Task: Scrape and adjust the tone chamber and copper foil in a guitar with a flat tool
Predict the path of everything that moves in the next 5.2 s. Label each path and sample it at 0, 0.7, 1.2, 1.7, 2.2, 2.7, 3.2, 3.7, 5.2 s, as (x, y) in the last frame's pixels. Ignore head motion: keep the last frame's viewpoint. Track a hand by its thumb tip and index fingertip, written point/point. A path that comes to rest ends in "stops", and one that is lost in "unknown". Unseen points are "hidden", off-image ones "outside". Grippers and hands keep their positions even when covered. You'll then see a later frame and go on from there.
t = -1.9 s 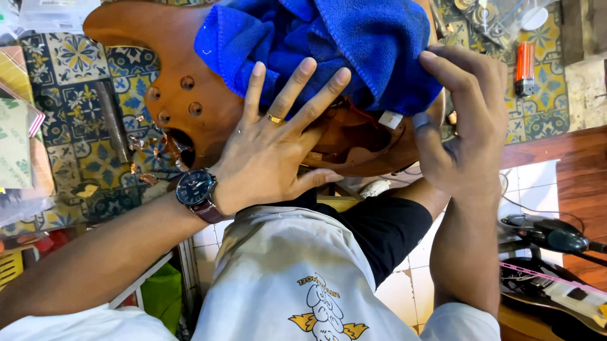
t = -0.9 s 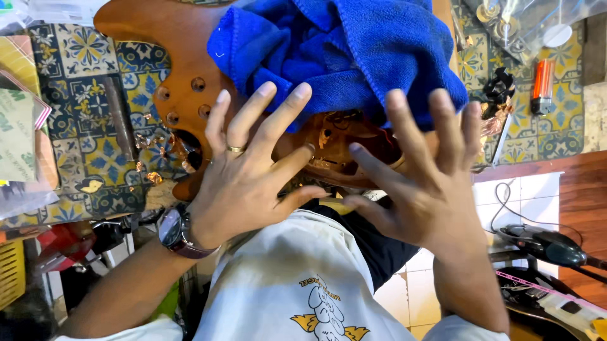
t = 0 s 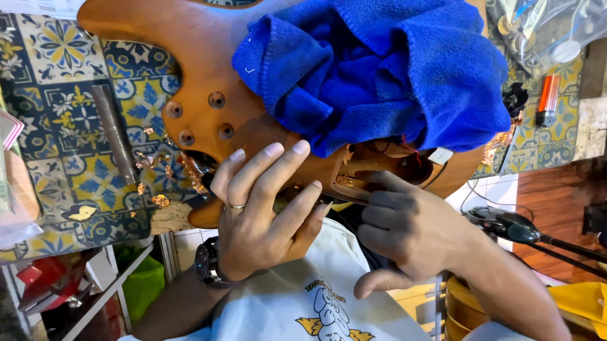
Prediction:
left hand: (326, 207)/(318, 189) (303, 213)/(307, 194) (298, 211)/(304, 194) (308, 207)/(309, 193) (357, 154)/(387, 142) (352, 164)/(365, 160) (346, 162)/(361, 160) (344, 150)/(388, 122) (329, 159)/(371, 136)
right hand: (357, 291)/(382, 244) (356, 191)/(329, 178) (358, 190)/(319, 192) (384, 190)/(383, 183) (467, 225)/(457, 227) (501, 246)/(494, 241) (488, 232)/(481, 231) (460, 220)/(454, 219) (475, 220)/(471, 215)

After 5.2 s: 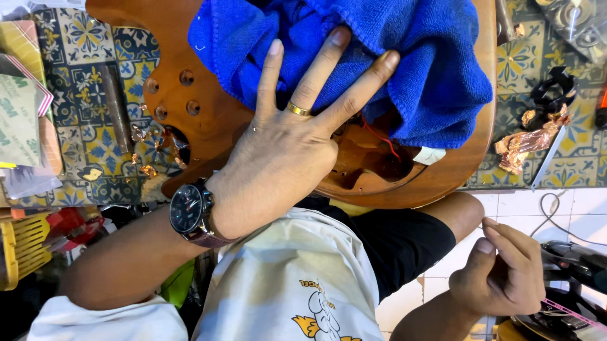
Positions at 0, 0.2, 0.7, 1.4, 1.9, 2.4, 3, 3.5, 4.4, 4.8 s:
flat steel blade tool: (548, 157) (548, 157) (548, 157) (548, 157) (548, 157) (548, 157) (548, 157) (563, 161) hidden hidden
left hand: (298, 137)/(351, 117) (302, 134)/(378, 91) (307, 134)/(329, 139) (310, 135)/(349, 115) (311, 146)/(280, 167) (106, 143)/(85, 152) (142, 153)/(129, 127) (253, 213)/(266, 204) (289, 185)/(305, 179) (289, 190)/(307, 179)
right hand: (492, 235)/(490, 228) (496, 233)/(492, 228) (502, 234)/(497, 229) (504, 239)/(501, 233) (510, 249)/(504, 241) (477, 249)/(474, 243) (547, 215)/(534, 222) (556, 188)/(583, 182) (365, 153)/(358, 152) (364, 140)/(358, 134)

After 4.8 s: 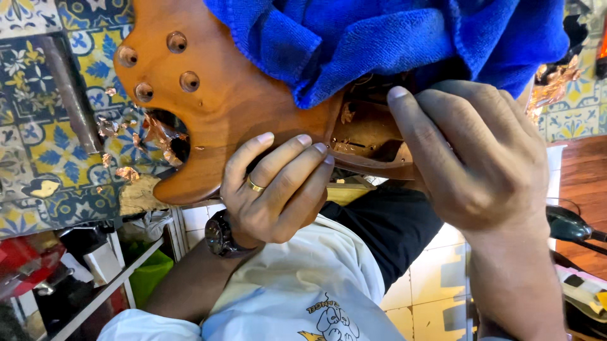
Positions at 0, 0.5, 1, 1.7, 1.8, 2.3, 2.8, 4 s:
right hand: (411, 102)/(398, 97) (398, 112)/(390, 111) (391, 110)/(385, 112) (401, 108)/(387, 110) (393, 113)/(385, 114) (371, 116)/(390, 130) (379, 78)/(392, 118) (382, 96)/(387, 114)

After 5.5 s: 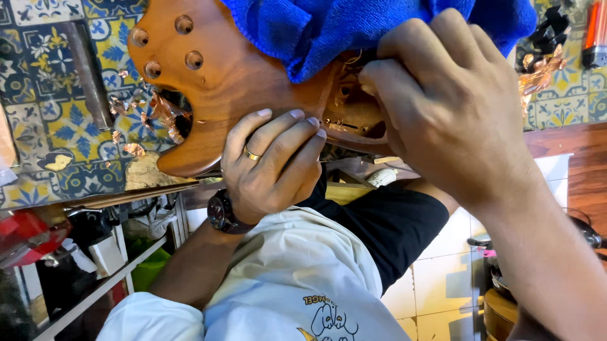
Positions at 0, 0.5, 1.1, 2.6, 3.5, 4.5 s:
left hand: (309, 150)/(325, 136) (309, 139)/(325, 134) (313, 138)/(327, 135) (312, 136)/(327, 133) (314, 133)/(327, 134) (353, 181)/(345, 155)
right hand: (374, 61)/(380, 82) (391, 86)/(385, 91) (382, 100)/(377, 96) (381, 97)/(374, 95) (384, 93)/(380, 98) (432, 160)/(410, 160)

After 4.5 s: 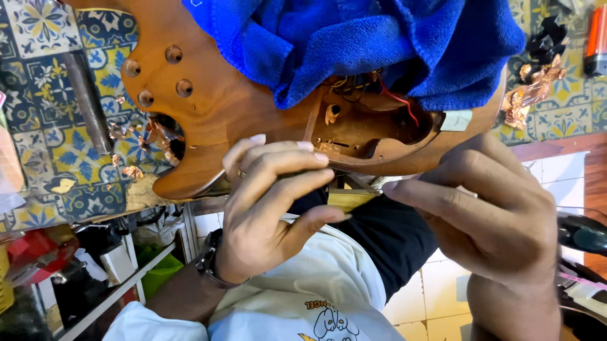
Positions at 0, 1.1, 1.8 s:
left hand: (337, 208)/(331, 181) (220, 137)/(213, 134) (220, 137)/(216, 137)
right hand: (415, 188)/(394, 187) (366, 121)/(351, 115) (363, 121)/(341, 115)

